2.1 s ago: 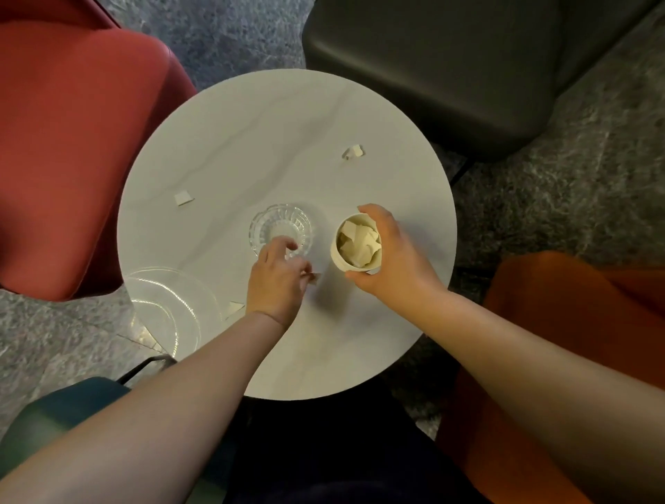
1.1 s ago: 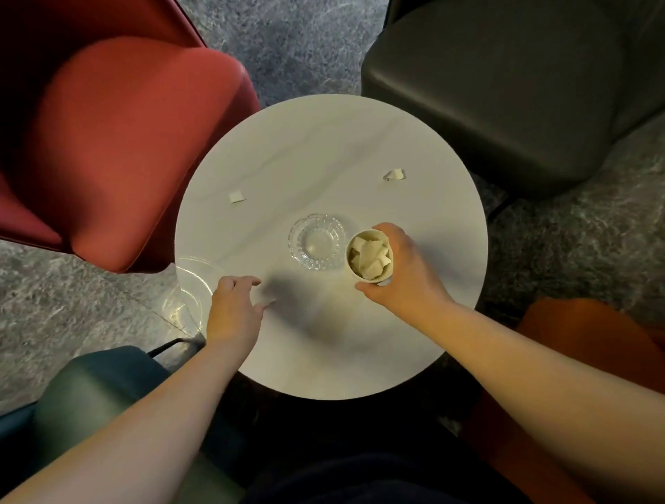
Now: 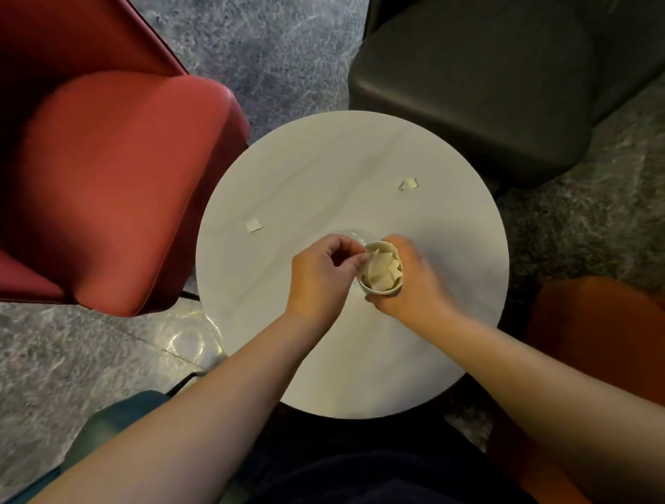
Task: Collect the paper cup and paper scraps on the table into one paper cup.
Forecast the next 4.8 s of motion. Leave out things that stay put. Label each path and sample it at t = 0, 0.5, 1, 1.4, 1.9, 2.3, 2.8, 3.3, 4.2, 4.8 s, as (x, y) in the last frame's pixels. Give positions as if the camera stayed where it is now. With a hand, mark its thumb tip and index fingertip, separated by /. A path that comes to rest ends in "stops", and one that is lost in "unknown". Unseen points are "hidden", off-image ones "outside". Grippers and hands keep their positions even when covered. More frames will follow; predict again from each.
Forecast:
white paper cup stack: (380, 268) (380, 264) (382, 262) (388, 262) (407, 257) (462, 239) (463, 241) (460, 245) (469, 268) (507, 175)
white paper scrap: (253, 225) (253, 225) (260, 228) (354, 213) hidden hidden hidden hidden hidden hidden
torn white paper scrap: (408, 184) (408, 184) (408, 184) (408, 184) (408, 184) (408, 184) (420, 187) (470, 230) hidden hidden
left hand: (364, 257)/(365, 255) (273, 233)/(265, 218) (258, 225)/(251, 229) (352, 214)/(344, 215) (387, 205)/(394, 201) (409, 181)/(399, 169) (417, 185)/(411, 188) (463, 224)/(469, 223) (361, 289)/(361, 277) (399, 229)/(377, 208)
right hand: (365, 297)/(376, 253) (365, 291)/(381, 243) (367, 290)/(383, 239) (373, 288)/(390, 239) (392, 281)/(412, 232) (442, 260)/(470, 214) (445, 264)/(470, 216) (437, 266)/(461, 219) (448, 296)/(474, 238) (496, 206)/(501, 140)

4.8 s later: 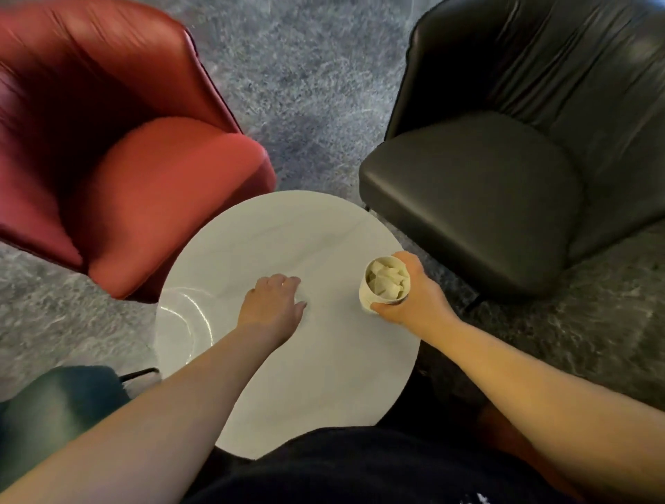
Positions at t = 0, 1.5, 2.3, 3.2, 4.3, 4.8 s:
white paper cup stack: (384, 283) (432, 86) (413, 6) outside outside outside
left hand: (303, 297)/(297, 276) (372, 163)/(353, 155) (353, 84)/(341, 76) (287, 34)/(281, 29) outside outside
right hand: (367, 303)/(390, 255) (431, 107)/(424, 69) (408, 22)/outside outside outside outside

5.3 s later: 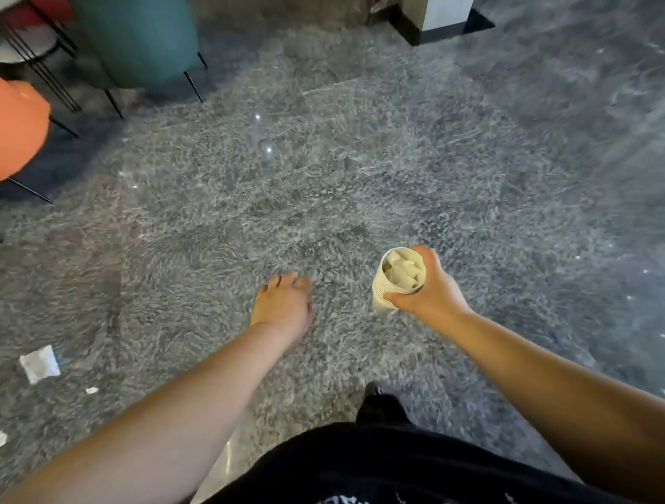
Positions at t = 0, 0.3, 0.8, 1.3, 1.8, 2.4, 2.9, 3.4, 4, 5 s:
white paper cup stack: (398, 276) (368, 166) (331, 64) (322, 1) outside outside outside outside outside outside
left hand: (310, 300)/(306, 276) (297, 207)/(290, 191) (273, 102)/(270, 92) (277, 28)/(275, 22) outside outside outside outside outside outside
right hand: (382, 294)/(406, 248) (356, 183)/(373, 145) (321, 77)/(336, 49) (315, 9)/outside outside outside outside outside outside outside

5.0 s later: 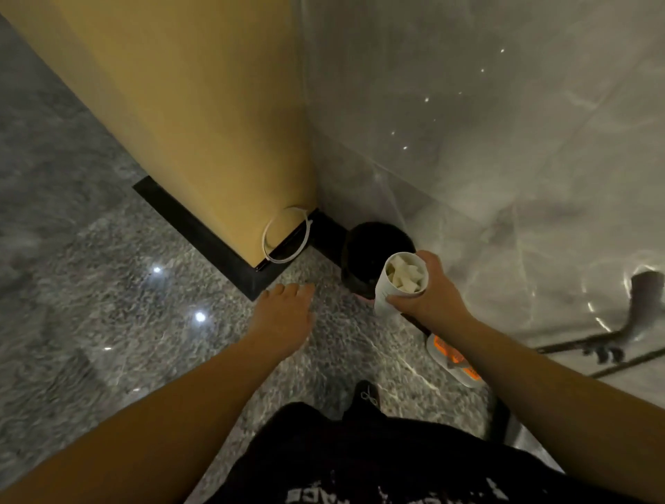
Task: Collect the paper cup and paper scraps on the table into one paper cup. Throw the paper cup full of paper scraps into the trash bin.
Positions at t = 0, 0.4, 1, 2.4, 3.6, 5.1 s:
white paper cup stack: (401, 281) (381, 205) (383, 224) (374, 215) hidden hidden
gray dustpan with orange comb: (457, 358) (457, 358) (457, 358) (457, 358) (457, 358) (662, 334)
gray long-handled broom: (613, 369) (613, 369) (613, 369) (613, 369) (613, 369) outside
left hand: (313, 308)/(310, 279) (313, 223)/(314, 206) (353, 237)/(355, 219) (366, 203)/(371, 199) (660, 303)/outside (658, 301)/(660, 275)
right hand: (384, 296)/(408, 255) (368, 222)/(397, 196) (374, 238)/(396, 226) (412, 242)/(417, 240) outside outside

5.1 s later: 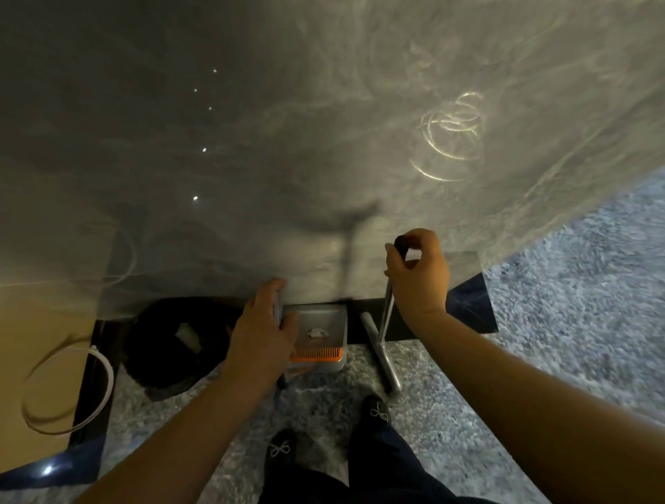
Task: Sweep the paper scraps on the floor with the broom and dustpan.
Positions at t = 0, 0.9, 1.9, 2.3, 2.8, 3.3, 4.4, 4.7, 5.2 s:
gray dustpan with orange comb: (316, 338) (321, 368) (331, 388) (328, 441) outside outside outside outside outside
gray long-handled broom: (386, 322) (365, 406) (346, 451) outside outside outside outside outside outside
left hand: (296, 309)/(286, 279) (228, 493)/(259, 459) outside outside outside outside unknown
right hand: (389, 245)/(402, 240) outside outside outside outside outside outside outside unknown

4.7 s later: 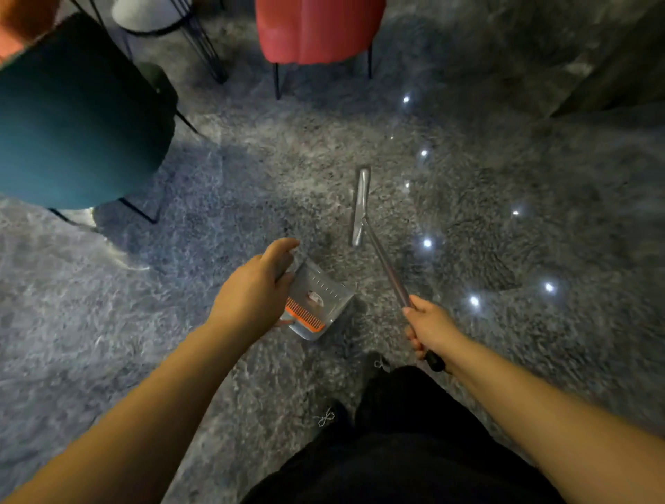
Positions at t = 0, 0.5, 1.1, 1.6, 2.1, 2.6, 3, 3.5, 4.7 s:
gray dustpan with orange comb: (315, 300) (403, 154) (448, 25) outside outside outside outside outside outside
gray long-handled broom: (377, 247) (454, 148) (488, 44) outside outside outside outside outside outside
left hand: (290, 271)/(293, 238) (374, 108)/(374, 89) outside outside outside outside outside outside outside
right hand: (405, 308)/(402, 292) (480, 194)/(480, 189) (505, 82)/(496, 80) (519, 19)/(514, 12) outside outside outside outside outside

